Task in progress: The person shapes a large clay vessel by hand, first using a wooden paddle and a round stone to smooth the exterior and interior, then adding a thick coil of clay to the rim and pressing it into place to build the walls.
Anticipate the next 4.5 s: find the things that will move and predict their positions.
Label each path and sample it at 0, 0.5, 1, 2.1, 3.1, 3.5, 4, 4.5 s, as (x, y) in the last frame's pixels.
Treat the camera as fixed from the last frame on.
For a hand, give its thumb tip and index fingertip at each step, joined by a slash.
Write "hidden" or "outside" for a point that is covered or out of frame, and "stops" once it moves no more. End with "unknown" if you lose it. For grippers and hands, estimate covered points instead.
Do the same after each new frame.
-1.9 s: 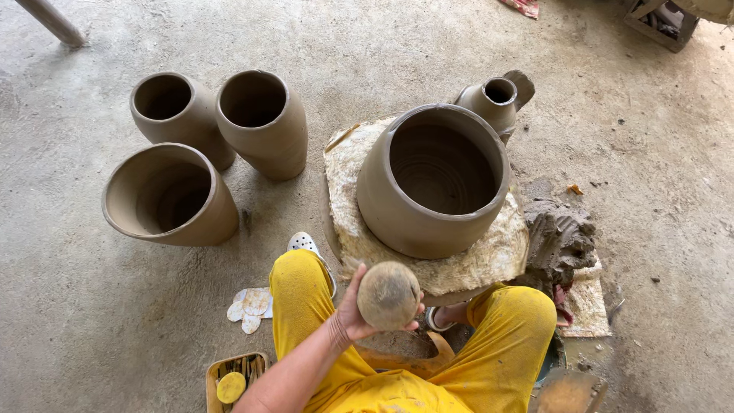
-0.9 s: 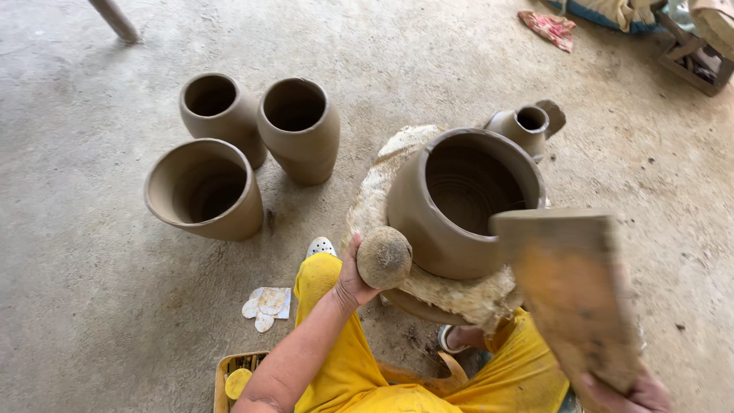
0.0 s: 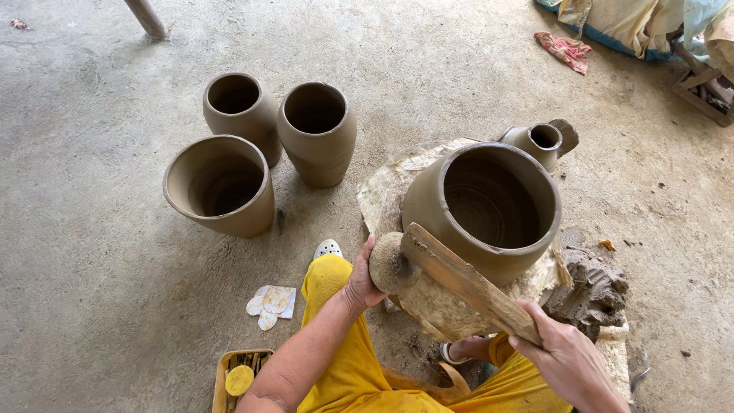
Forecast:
round stone: (393, 263) (394, 260) (392, 260) (387, 250) (432, 239) (505, 266) (484, 273) (491, 273)
wooden paddle: (468, 283) (468, 289) (461, 283) (470, 279) (685, 343) (566, 363) (510, 317) (578, 357)
large wide clay vessel: (483, 213) (483, 213) (483, 213) (483, 213) (483, 213) (483, 213) (477, 240) (485, 248)
left hand: (370, 234)/(404, 237) (370, 233)/(403, 238) (367, 231)/(403, 235) (357, 229)/(396, 229) (407, 211)/(446, 214) (533, 249)/(512, 250) (510, 257)/(508, 275) (516, 254)/(515, 275)
right hand: (511, 334)/(515, 311) (511, 335)/(513, 302) (508, 326)/(506, 301) (516, 329)/(516, 308) (597, 392)/(613, 347) (512, 382)/(529, 372) (471, 355)/(521, 336) (492, 374)/(542, 360)

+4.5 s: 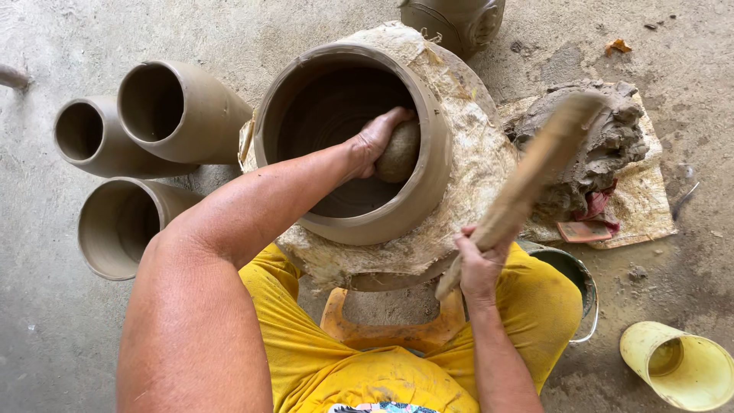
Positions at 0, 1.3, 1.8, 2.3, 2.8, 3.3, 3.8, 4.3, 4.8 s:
round stone: (398, 150) (409, 156) (397, 149) (407, 157) (406, 155) (408, 166) (406, 159) (405, 162) (416, 147)
wooden paddle: (530, 184) (460, 179) (534, 177) (451, 184) (541, 183) (460, 176) (543, 183) (548, 169) (554, 178)
left hand: (411, 112)/(427, 133) (424, 119)/(432, 140) (413, 110)/(423, 131) (422, 121)/(438, 145) (419, 117)/(429, 139) (426, 134)/(430, 150) (424, 124)/(430, 140) (427, 127)/(427, 139) (432, 107)/(446, 131)
right hand: (448, 251)/(494, 207) (438, 254)/(467, 205) (446, 240)/(478, 208) (424, 246)/(460, 197) (454, 232)/(474, 208) (443, 239)/(469, 202) (459, 249)/(509, 213) (470, 243)/(514, 199) (450, 240)/(469, 215)

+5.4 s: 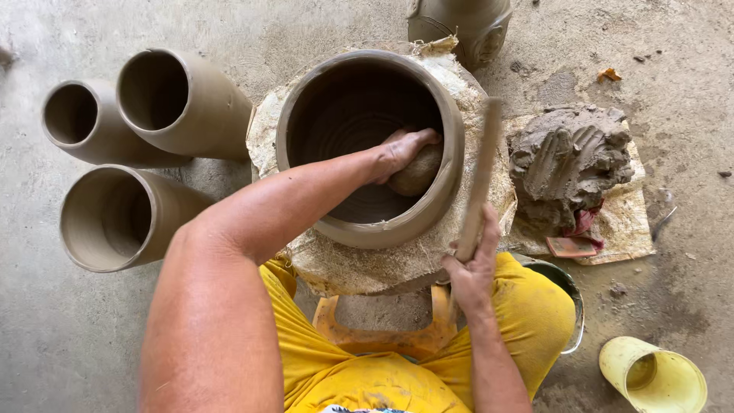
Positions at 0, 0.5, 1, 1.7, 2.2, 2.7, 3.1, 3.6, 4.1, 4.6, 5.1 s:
round stone: (415, 168) (417, 165) (418, 158) (422, 156) (413, 159) (429, 162) (423, 166) (418, 166) (415, 165) stops
wooden paddle: (478, 193) (499, 184) (559, 190) (466, 176) (534, 186) (489, 194) (464, 195) (476, 205) (474, 184) (544, 199) (554, 185)
left hand: (436, 136)/(438, 153) (444, 135)/(436, 137) (440, 125)/(439, 139) (443, 120)/(439, 129) (438, 127)/(421, 125) (442, 127)/(447, 146) (444, 132)/(447, 152) (439, 136)/(438, 148) (441, 135)/(428, 135) (444, 138)/(433, 139) (434, 132)/(433, 143)
right hand: (451, 260)/(485, 219) (465, 251)/(499, 210) (461, 251)/(497, 219) (450, 245)/(478, 193) (463, 245)/(512, 209) (449, 248)/(478, 209) (436, 252)/(479, 207) (451, 248)/(488, 212) (449, 254)/(484, 210) (449, 255)/(508, 218) (454, 247)/(488, 215)

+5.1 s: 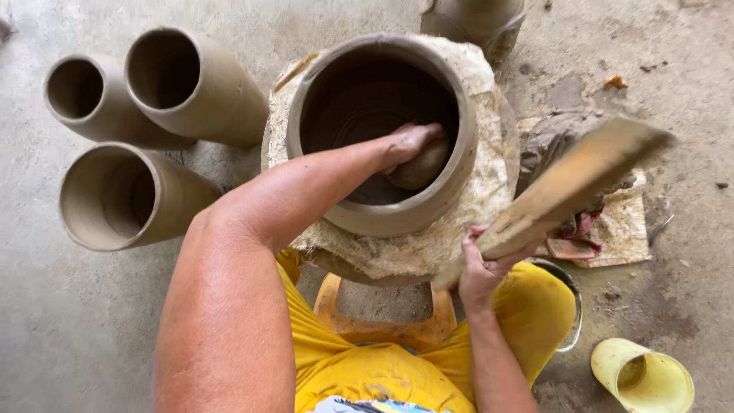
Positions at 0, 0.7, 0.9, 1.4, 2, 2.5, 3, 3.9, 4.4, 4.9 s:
round stone: (417, 162) (427, 167) (425, 161) (430, 166) (424, 176) (431, 174) (426, 175) (424, 170) (430, 181) (428, 173)
wooden paddle: (559, 192) (479, 185) (529, 196) (475, 190) (525, 209) (478, 200) (539, 215) (535, 208) (469, 213) (532, 212)
left hand: (443, 132)/(440, 144) (460, 140)/(448, 138) (449, 132)/(448, 146) (456, 135)/(454, 149) (450, 148)/(451, 166) (461, 146)/(457, 166) (454, 147)/(449, 160) (457, 140)/(453, 154) (460, 149)/(458, 173) (458, 144)/(452, 162)
right hand: (456, 248)/(492, 218) (454, 253)/(487, 208) (446, 246)/(489, 213) (440, 254)/(487, 207) (440, 261)/(492, 227) (448, 262)/(495, 217) (452, 263)/(475, 244) (461, 258)/(492, 228) (431, 267)/(485, 233) (451, 254)/(505, 226)

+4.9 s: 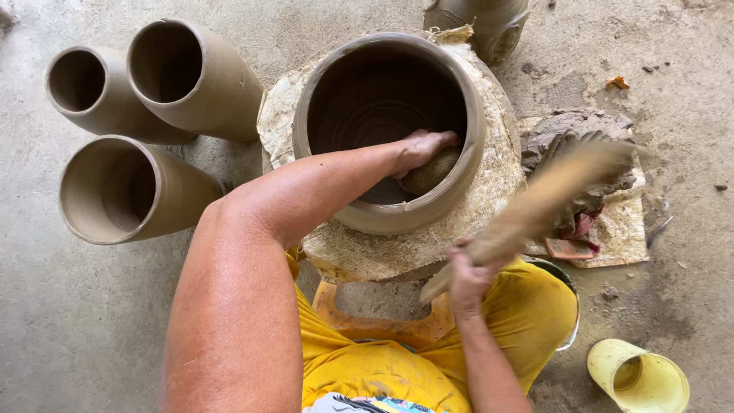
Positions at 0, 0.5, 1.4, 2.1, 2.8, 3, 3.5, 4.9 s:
wooden paddle: (533, 209) (476, 201) (475, 194) (510, 198) (476, 211) (479, 191) (490, 189) (483, 188)
left hand: (460, 140)/(453, 158) (462, 138)/(459, 160) (461, 142)/(459, 164) (461, 134)/(455, 147) (457, 151)/(445, 159) (460, 149)/(452, 165) (457, 139)/(448, 139) (464, 141)/(459, 161)
right hand: (452, 250)/(506, 223) (444, 259)/(482, 219) (440, 254)/(480, 206) (456, 253)/(510, 211) (438, 256)/(485, 215) (445, 251)/(488, 200) (453, 256)/(498, 209) (447, 253)/(489, 200)

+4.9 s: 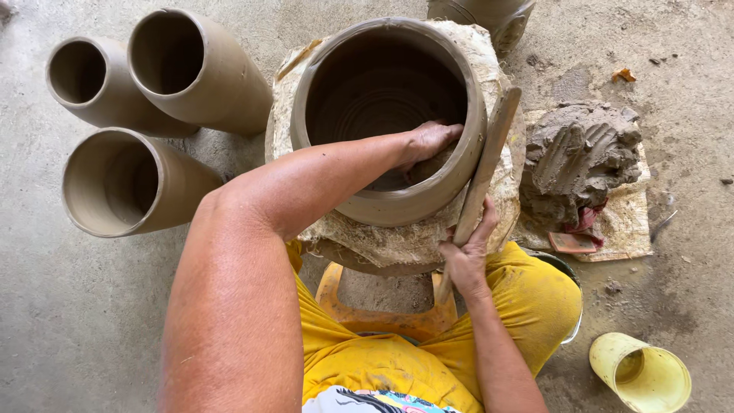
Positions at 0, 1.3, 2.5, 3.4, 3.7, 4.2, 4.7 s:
round stone: (430, 163) (429, 159) (427, 163) (237, 303) (123, 386) (256, 314) (243, 275)
wooden paddle: (484, 180) (520, 185) (511, 187) (497, 225) outside hidden hidden
large wide clay vessel: (388, 122) (387, 125) (388, 122) (387, 136) stops
left hand: (464, 132)/(459, 152) (460, 126)/(451, 136) (465, 136)/(457, 152) (76, 339)/(216, 219) (114, 397)/(87, 348) (275, 314)/(242, 298) (266, 283)/(235, 266)
right hand: (447, 246)/(490, 192) (457, 244)/(509, 202) (445, 246)/(496, 207) (459, 256)/(520, 226) (342, 339)/(325, 318) (329, 310)/(320, 273) (475, 316)/(500, 297)

